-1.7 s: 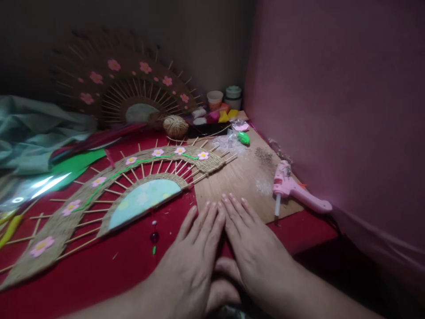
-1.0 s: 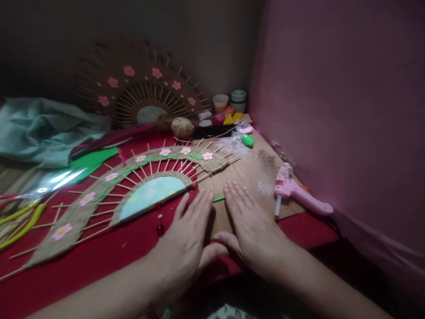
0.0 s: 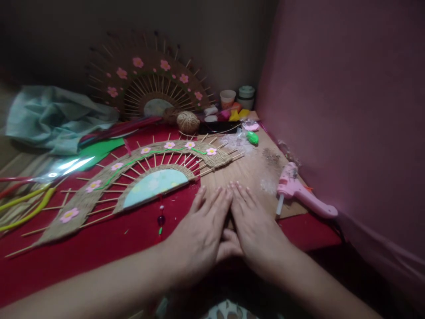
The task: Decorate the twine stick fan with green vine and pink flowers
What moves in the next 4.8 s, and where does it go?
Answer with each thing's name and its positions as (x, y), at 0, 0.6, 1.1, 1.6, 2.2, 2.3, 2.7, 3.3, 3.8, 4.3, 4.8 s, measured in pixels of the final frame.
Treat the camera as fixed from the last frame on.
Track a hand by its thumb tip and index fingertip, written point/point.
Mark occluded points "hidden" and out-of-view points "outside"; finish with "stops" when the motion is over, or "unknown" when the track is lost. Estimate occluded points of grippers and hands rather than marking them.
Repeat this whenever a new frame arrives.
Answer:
thin green clay strand: hidden (212, 199) (228, 195) (225, 191) (221, 187) (222, 189) (223, 188) (209, 194) (224, 191) (241, 198) (221, 192)
left hand: (244, 258)/(234, 195) (253, 255)/(239, 197) (249, 255)/(237, 197) (239, 250)/(227, 191) (235, 234)/(222, 188) (232, 223)/(217, 180) (228, 215)/(219, 179) (245, 245)/(233, 194) (232, 232)/(219, 186) (241, 255)/(227, 200) (233, 245)/(220, 194)
right hand: (218, 232)/(226, 194) (229, 231)/(236, 192) (226, 232)/(234, 195) (218, 235)/(222, 195) (215, 225)/(224, 187) (219, 215)/(231, 179) (220, 222)/(231, 180) (224, 228)/(231, 189) (229, 226)/(236, 186) (218, 236)/(223, 194) (221, 233)/(227, 190)

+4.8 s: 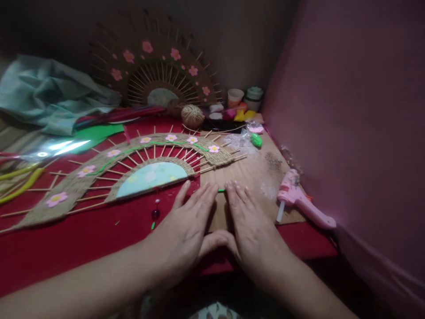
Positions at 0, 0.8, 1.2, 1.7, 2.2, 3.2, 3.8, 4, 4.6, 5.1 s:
thin green clay strand: (222, 191) (230, 188) (227, 189) (222, 191) (217, 193) (221, 197) (225, 204) (226, 206) (225, 205) (246, 204)
left hand: (230, 247)/(220, 193) (237, 237)/(228, 190) (233, 236)/(223, 187) (235, 254)/(224, 195) (221, 222)/(211, 174) (227, 252)/(223, 192) (236, 262)/(231, 199) (235, 264)/(229, 199) (222, 251)/(217, 191) (234, 269)/(230, 202)
right hand: (218, 233)/(229, 190) (223, 225)/(239, 183) (215, 225)/(228, 185) (219, 230)/(222, 200) (224, 214)/(236, 172) (219, 239)/(228, 199) (225, 242)/(239, 202) (220, 244)/(230, 202) (226, 241)/(242, 196) (224, 248)/(235, 206)

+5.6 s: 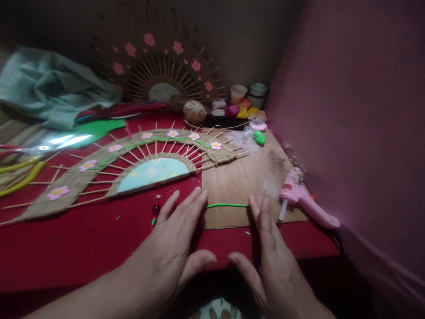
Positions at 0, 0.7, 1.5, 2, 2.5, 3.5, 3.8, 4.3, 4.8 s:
thin green clay strand: (228, 205) (226, 197) (230, 192) (236, 199) (230, 194) (239, 197) (240, 200) (236, 193) (229, 193)
left hand: (216, 257)/(208, 195) (217, 242)/(212, 185) (227, 238)/(223, 184) (242, 265)/(236, 200) (221, 241)/(213, 185) (241, 258)/(232, 198) (241, 266)/(235, 201) (231, 232)/(229, 183) (232, 240)/(226, 187)
right hand: (238, 247)/(261, 203) (224, 236)/(248, 192) (223, 228)/(246, 186) (231, 234)/(253, 190) (238, 236)/(265, 190) (252, 239)/(281, 192) (261, 242)/(294, 197) (231, 233)/(260, 190) (221, 233)/(245, 188)

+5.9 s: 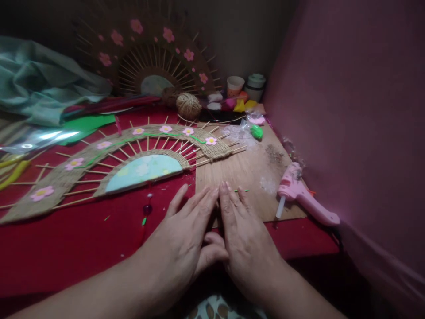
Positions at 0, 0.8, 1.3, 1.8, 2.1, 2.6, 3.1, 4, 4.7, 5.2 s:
thin green clay strand: (236, 191) (219, 194) (224, 193) (221, 201) (223, 200) (226, 205) (227, 192) (220, 182) (224, 182) (225, 187)
left hand: (231, 255)/(225, 192) (216, 247)/(209, 185) (224, 252)/(218, 191) (220, 260)/(213, 194) (222, 261)/(215, 194) (234, 279)/(225, 201) (230, 264)/(222, 195) (212, 215)/(207, 168) (229, 243)/(222, 190) (211, 225)/(207, 168)
right hand: (207, 234)/(226, 188) (216, 233)/(236, 189) (215, 232)/(237, 187) (218, 235)/(241, 189) (223, 236)/(248, 189) (229, 238)/(262, 193) (222, 237)/(249, 192) (230, 213)/(252, 170) (214, 211)/(225, 179) (243, 208)/(254, 177)

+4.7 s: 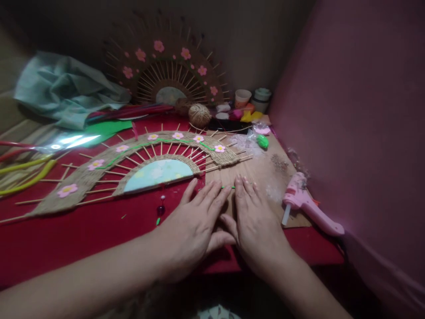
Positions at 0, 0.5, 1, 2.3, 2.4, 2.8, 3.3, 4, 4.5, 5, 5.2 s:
thin green clay strand: (233, 187) (235, 192) (238, 191) (232, 200) (232, 199) (230, 200) (210, 177) (132, 210) (67, 227) (62, 191) (66, 187)
left hand: (238, 245)/(231, 195) (223, 227)/(220, 174) (228, 241)/(224, 189) (212, 194)/(210, 204) (212, 193)/(210, 204) (217, 183)/(224, 186) (209, 159)/(201, 173) (97, 203)/(110, 209) outside/(8, 240) (12, 212)/(31, 211) (20, 201)/(40, 199)
right hand: (223, 215)/(234, 185) (252, 213)/(262, 184) (261, 212)/(260, 182) (257, 199)/(252, 204) (256, 199)/(247, 201) (251, 204)/(239, 199) (218, 200)/(213, 183) (157, 225)/(149, 223) (110, 231)/(100, 242) (103, 178)/(95, 187) (99, 171)/(91, 179)

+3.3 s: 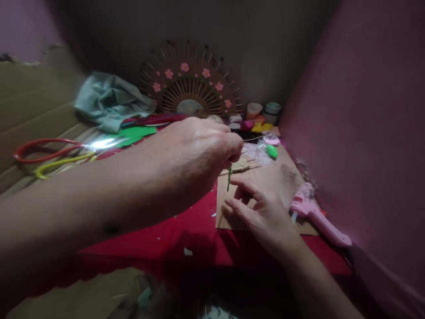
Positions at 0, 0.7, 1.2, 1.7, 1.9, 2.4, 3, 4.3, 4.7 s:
thin green clay strand: (230, 175) (165, 198) (120, 206) (108, 181) (109, 178) (123, 179) (124, 180) (102, 192) (101, 194)
left hand: (231, 161)/(223, 171) (150, 187)/(155, 194) (73, 200)/(94, 206) (79, 192)/(89, 194) (81, 185)/(92, 185) (102, 193)/(107, 195) (100, 195)/(105, 197) (91, 198)/(98, 194) (86, 200)/(91, 204)
right hand: (231, 198)/(227, 184) (179, 215)/(173, 212) (142, 215)/(136, 223) (136, 174)/(129, 181) (132, 168)/(124, 174) (134, 167)/(129, 174) (135, 166)/(134, 172) (115, 186)/(110, 191) (110, 187)/(109, 193)

